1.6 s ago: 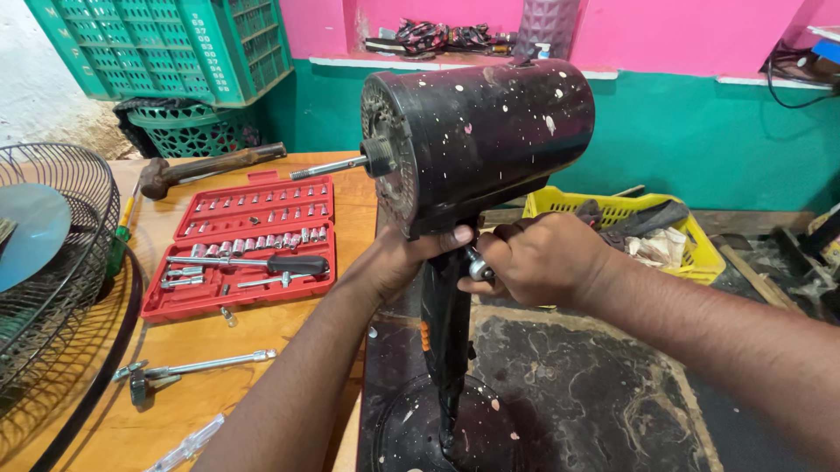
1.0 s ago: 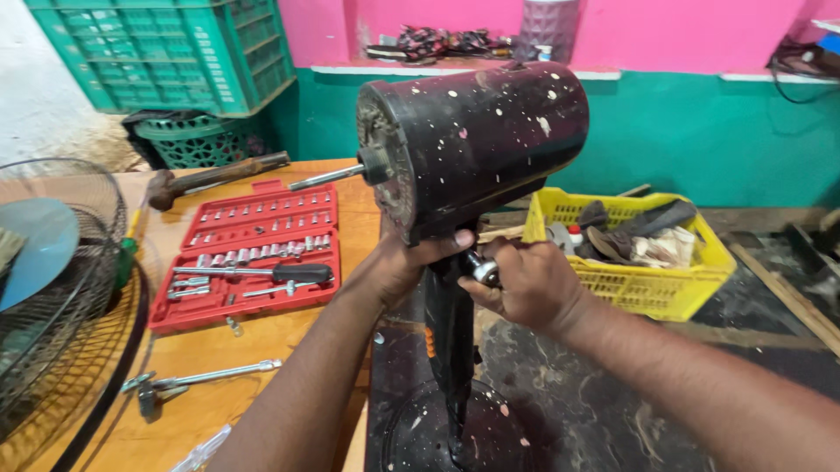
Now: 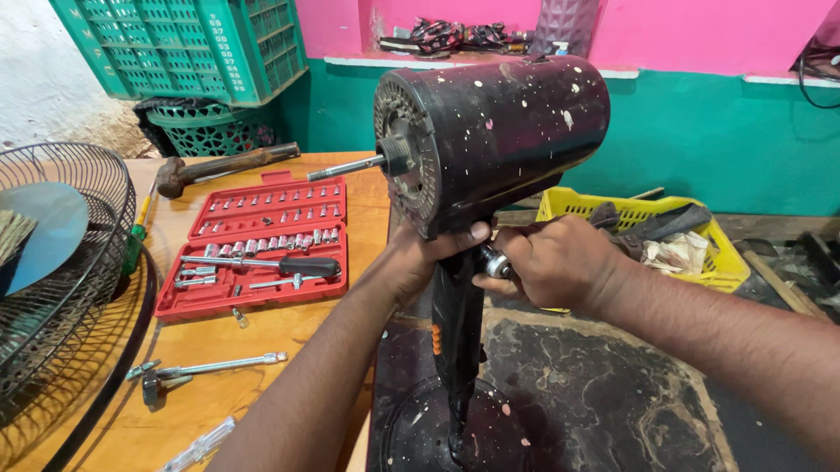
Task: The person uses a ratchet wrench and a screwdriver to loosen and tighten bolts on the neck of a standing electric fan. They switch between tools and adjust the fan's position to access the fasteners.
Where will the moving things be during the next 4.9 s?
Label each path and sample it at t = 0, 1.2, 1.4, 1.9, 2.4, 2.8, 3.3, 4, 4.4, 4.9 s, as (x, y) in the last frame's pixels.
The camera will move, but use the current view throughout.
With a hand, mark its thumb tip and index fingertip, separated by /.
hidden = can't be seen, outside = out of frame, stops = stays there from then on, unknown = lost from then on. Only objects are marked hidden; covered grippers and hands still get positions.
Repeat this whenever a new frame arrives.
ratchet wrench with red and black grip: (509, 266) (508, 276) (509, 278) (508, 275) (515, 268) (515, 268) (513, 260) (512, 272) (497, 284) (480, 291)
left hand: (482, 233)/(482, 197) (488, 239)/(483, 192) (489, 240)/(478, 192) (489, 243)/(484, 199) (480, 255)/(475, 200) (480, 262)/(481, 221) (489, 242)/(480, 195) (487, 238)/(476, 190) (459, 254)/(493, 214) (427, 246)/(492, 214)
right hand: (482, 285)/(504, 239) (479, 293)/(501, 270) (486, 299)/(507, 280) (503, 285)/(508, 278) (485, 291)/(511, 250) (498, 290)/(514, 241) (493, 280)/(492, 221) (477, 282)/(500, 257) (471, 285)/(488, 282) (456, 297)/(484, 265)

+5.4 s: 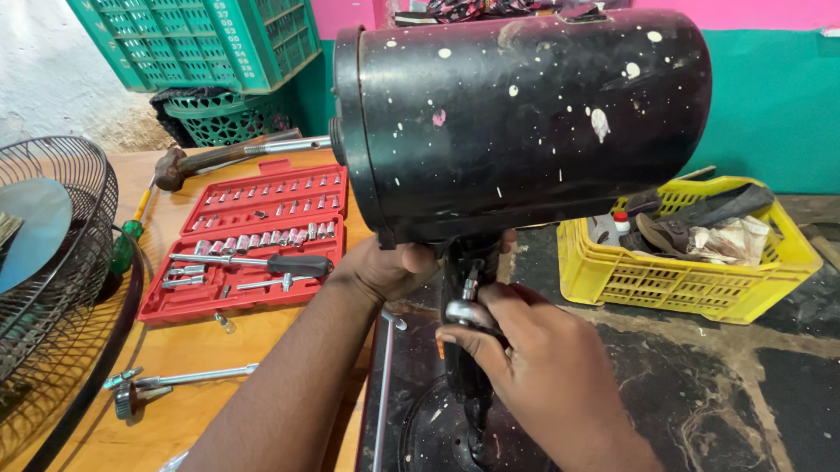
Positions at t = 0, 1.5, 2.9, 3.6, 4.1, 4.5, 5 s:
ratchet wrench with red and black grip: (480, 320) (507, 314) (530, 283) (535, 284) (530, 280) (527, 285) (532, 294)
left hand: (405, 264)/(499, 217) (427, 272)/(483, 218) (460, 265)/(499, 210) (475, 253)/(493, 198) (479, 240)/(487, 192) (477, 241)/(488, 196) (483, 245)/(491, 203)
right hand: (449, 338)/(477, 294) (508, 336)/(509, 300) (530, 311)/(582, 265) (534, 309)/(573, 259) (523, 312)/(573, 267) (517, 314)/(559, 282) (514, 311)/(556, 325)

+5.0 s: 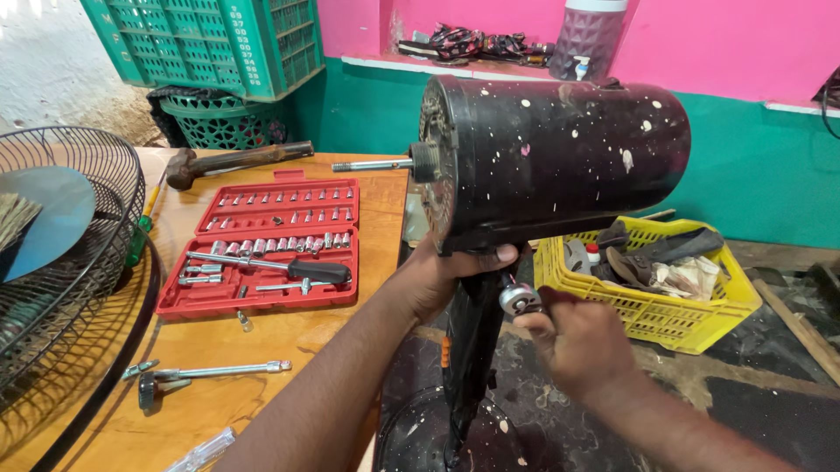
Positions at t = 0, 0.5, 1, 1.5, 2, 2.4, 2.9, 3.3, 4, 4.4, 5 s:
black paint-spattered standing fan: (525, 214) (522, 218) (521, 218) (518, 221) (509, 221) stops
ratchet wrench with red and black grip: (532, 307) (517, 317) (514, 315) (507, 321) (534, 391) (413, 416) (265, 435) (278, 431) (278, 431) (278, 431) (274, 424)
long screwdriver with black handle: (274, 265) (274, 265) (274, 265) (274, 265) (274, 265) (274, 265) (274, 265) (274, 265) (284, 290) (409, 395) (434, 385)
clear tester screwdriver: (201, 454) (201, 454) (201, 454) (201, 454) (201, 454) (201, 454) (164, 460) outside stops
left hand: (509, 258)/(510, 226) (513, 261)/(515, 225) (515, 263)/(515, 228) (515, 271)/(515, 237) (502, 288)/(489, 224) (339, 344)/(313, 319) (109, 418)/(94, 412) (60, 416)/(84, 420) (81, 416)/(91, 432) (205, 385)/(177, 402) (224, 385)/(207, 396)
right hand: (520, 318)/(553, 333) (503, 316)/(497, 340) (509, 317)/(472, 344) (537, 314)/(468, 338) (564, 378)/(511, 436) (394, 441)/(412, 426) (258, 443)/(274, 421) (286, 330)/(300, 300) (317, 317)/(331, 306) (433, 429)/(434, 413) (456, 422)/(457, 405)

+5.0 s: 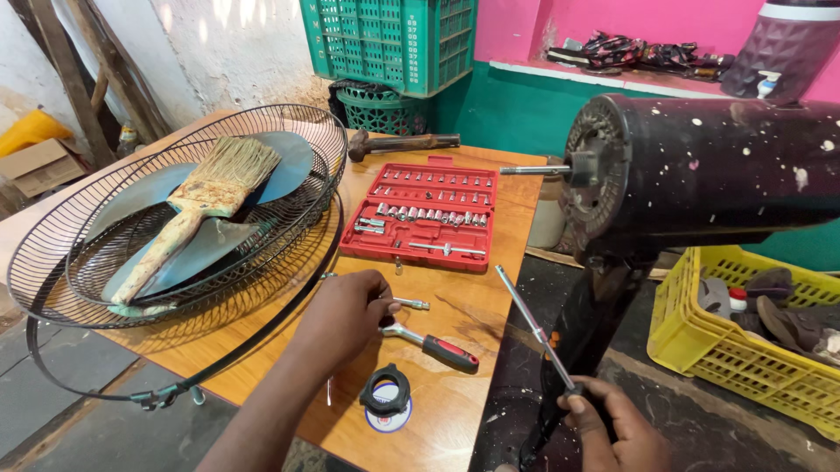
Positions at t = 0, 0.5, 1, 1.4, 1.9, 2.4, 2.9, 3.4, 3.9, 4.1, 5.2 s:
ratchet wrench with red and black grip: (425, 342) (436, 332) (445, 328) stops
long screwdriver with black handle: (554, 359) (545, 362) (512, 350) (545, 351) (543, 369) (571, 372) (675, 391) (662, 392) (664, 397) (681, 398) (678, 403)
small screwdriver bit socket: hidden hidden hidden hidden (427, 194) (433, 170) (615, 301) (612, 300) (605, 304) (598, 301) (566, 301)
left hand: (394, 304)/(380, 309) (404, 296)/(384, 291) (416, 277)/(405, 283) (442, 191)/(434, 181) (429, 197)/(426, 185) (435, 161)/(436, 167) (617, 313)/(615, 301) (615, 311)/(612, 302) (602, 307)/(598, 302) (602, 312)/(603, 293) (575, 302)/(570, 306)
right hand: (571, 396)/(573, 384) (566, 396)/(567, 384) (528, 384)/(526, 375) (558, 384)/(558, 376) (559, 405)/(563, 392) (588, 415)/(588, 400) (690, 427)/(688, 416) (697, 435)/(698, 425) (693, 429)/(698, 420) (709, 430)/(719, 417) (695, 432)/(713, 416)

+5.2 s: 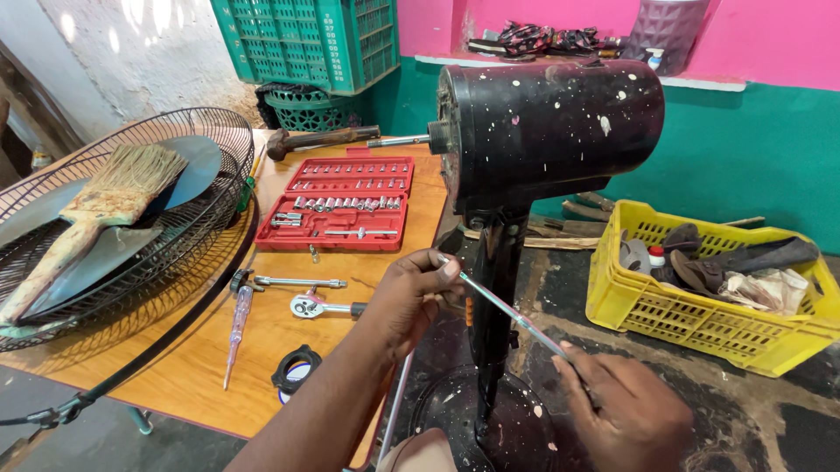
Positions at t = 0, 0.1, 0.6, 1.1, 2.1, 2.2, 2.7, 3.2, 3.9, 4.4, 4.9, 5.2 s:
long screwdriver with black handle: (545, 340) (552, 335) (544, 341) (519, 340) (540, 347) (539, 345) (565, 346) (574, 327) (577, 318) (584, 314) (595, 320) (589, 319)
small screwdriver bit socket: (450, 265) (451, 264) (448, 273) (451, 261) (518, 245) (517, 244) (520, 244) (524, 240) (519, 237) stops
left hand: (457, 265)/(455, 269) (458, 264)/(451, 265) (456, 270)/(453, 274) (461, 264)/(454, 272) (524, 248)/(536, 262) (523, 247)/(534, 263) (506, 237)/(507, 279) (515, 271)/(493, 217) (513, 269)/(488, 226) (576, 306)/(602, 339) (583, 291)/(643, 320) (580, 313)/(663, 335)
right hand: (561, 362)/(573, 345) (571, 360)/(583, 341) (564, 362)/(576, 344) (536, 369)/(541, 358) (540, 380)/(547, 375) (539, 379)/(546, 376) (572, 400)/(565, 372) (585, 396)/(601, 353) (585, 366)/(580, 367) (608, 380)/(642, 360) (605, 374)/(645, 334) (624, 381)/(643, 377)

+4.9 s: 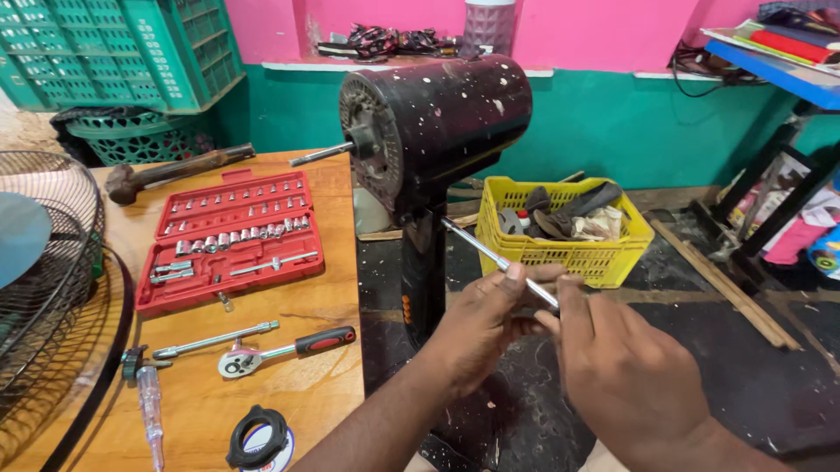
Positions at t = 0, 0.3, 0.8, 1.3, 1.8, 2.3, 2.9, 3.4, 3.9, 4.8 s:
long screwdriver with black handle: (530, 283) (524, 283) (506, 275) (508, 272) (498, 266) (489, 262) (492, 274) (504, 306) (489, 287) (480, 262)
left hand: (515, 261)/(563, 272) (518, 280)/(582, 280) (507, 278)/(538, 294) (507, 270)/(542, 289) (467, 239)/(492, 247) (471, 231)/(491, 248) (462, 240)/(495, 250) (459, 248)/(476, 244) (462, 240)/(478, 245) (553, 257)/(500, 302)
right hand: (550, 325)/(571, 283) (563, 326)/(576, 318) (542, 315)/(553, 294) (539, 294)/(550, 306) (533, 309)/(555, 326) (531, 302)/(553, 331) (522, 311)/(526, 344) (535, 315)/(517, 307) (532, 417)/(542, 388) (497, 372)/(510, 371)

